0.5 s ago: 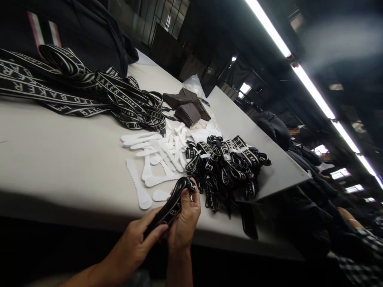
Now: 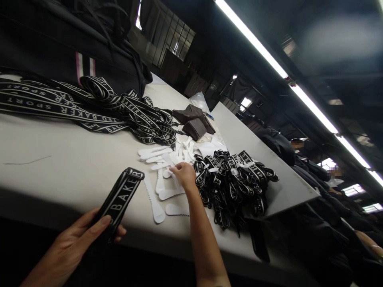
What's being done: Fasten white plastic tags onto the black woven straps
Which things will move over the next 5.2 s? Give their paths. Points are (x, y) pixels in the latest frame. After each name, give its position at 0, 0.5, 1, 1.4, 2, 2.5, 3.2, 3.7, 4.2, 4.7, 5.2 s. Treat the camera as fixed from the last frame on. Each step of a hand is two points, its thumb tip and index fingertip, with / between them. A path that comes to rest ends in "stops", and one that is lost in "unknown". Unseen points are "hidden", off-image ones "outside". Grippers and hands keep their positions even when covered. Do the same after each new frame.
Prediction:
black woven strap with white lettering: (188, 234) (190, 247) (193, 261) (188, 266) outside outside outside outside outside outside outside
white serrated plastic tag: (169, 170) (176, 170) (179, 249) (186, 277) outside outside outside outside outside outside outside
right hand: (172, 168)/(175, 169) (180, 177)/(178, 181) (186, 263)/(184, 268) outside outside outside outside outside outside outside outside

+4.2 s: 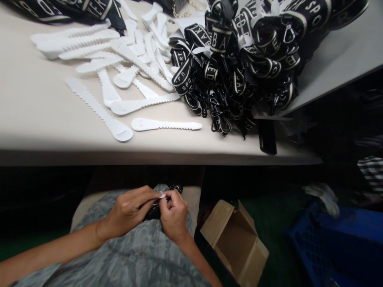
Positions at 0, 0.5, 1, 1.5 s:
black woven strap with white lettering: (160, 203) (165, 199) (167, 197) (181, 187)
white serrated plastic tag: (162, 195) (165, 197) (175, 186) (177, 191)
left hand: (155, 197)/(164, 198) (167, 191)/(164, 192) (173, 183)/(171, 188) (172, 184)/(171, 193)
right hand: (165, 197)/(160, 200) (169, 197)/(162, 198) (176, 186)/(173, 194) (182, 185)/(184, 198)

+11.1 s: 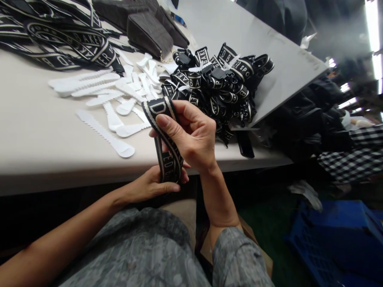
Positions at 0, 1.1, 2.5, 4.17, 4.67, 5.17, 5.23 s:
black woven strap with white lettering: (166, 142) (169, 186) (151, 176) hidden hidden (182, 176) (174, 174)
white serrated plastic tag: (105, 134) (105, 134) (105, 134) (100, 141) (210, 155) (187, 174) (179, 172)
left hand: (182, 186)/(187, 178) (178, 162)/(177, 163) (149, 148)/(170, 159) unknown
right hand: (159, 114)/(160, 112) (174, 203)/(177, 198) (156, 178)/(151, 168) (93, 151)/(102, 150) (210, 149)/(200, 155) (190, 170)/(185, 179) (187, 171)/(182, 177)

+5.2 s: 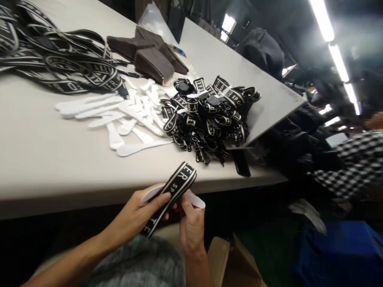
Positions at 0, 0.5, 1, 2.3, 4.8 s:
black woven strap with white lettering: (169, 198) (154, 198) (159, 201) (150, 218) (108, 206)
white serrated plastic tag: (175, 195) (158, 199) (158, 203) (153, 216) (144, 180)
left hand: (174, 193)/(177, 199) (159, 194)/(159, 204) (159, 202)/(160, 203) (156, 215)/(151, 232) (116, 188)/(129, 196)
right hand: (183, 194)/(178, 200) (182, 210)/(179, 211) (170, 231)/(177, 246) (162, 225)/(171, 238) (186, 161)/(182, 158)

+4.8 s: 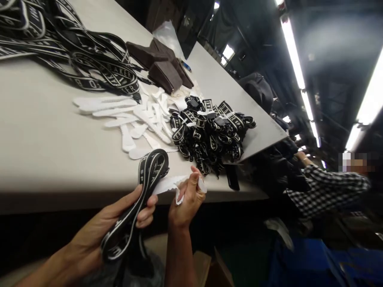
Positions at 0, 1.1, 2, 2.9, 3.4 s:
black woven strap with white lettering: (136, 206) (122, 199) (161, 214) (153, 207) hidden
white serrated plastic tag: (165, 185) (139, 206) (153, 200) (149, 223) (153, 214)
white serrated plastic tag: (190, 187) (173, 138) (148, 144) stops
left hand: (148, 190)/(150, 198) (125, 196)/(136, 181) (161, 220)/(172, 207) (145, 216)/(149, 179) unknown
right hand: (200, 171)/(192, 168) (167, 137)/(164, 131) (165, 228)/(156, 230) (153, 217)/(142, 218) (162, 217)/(151, 212)

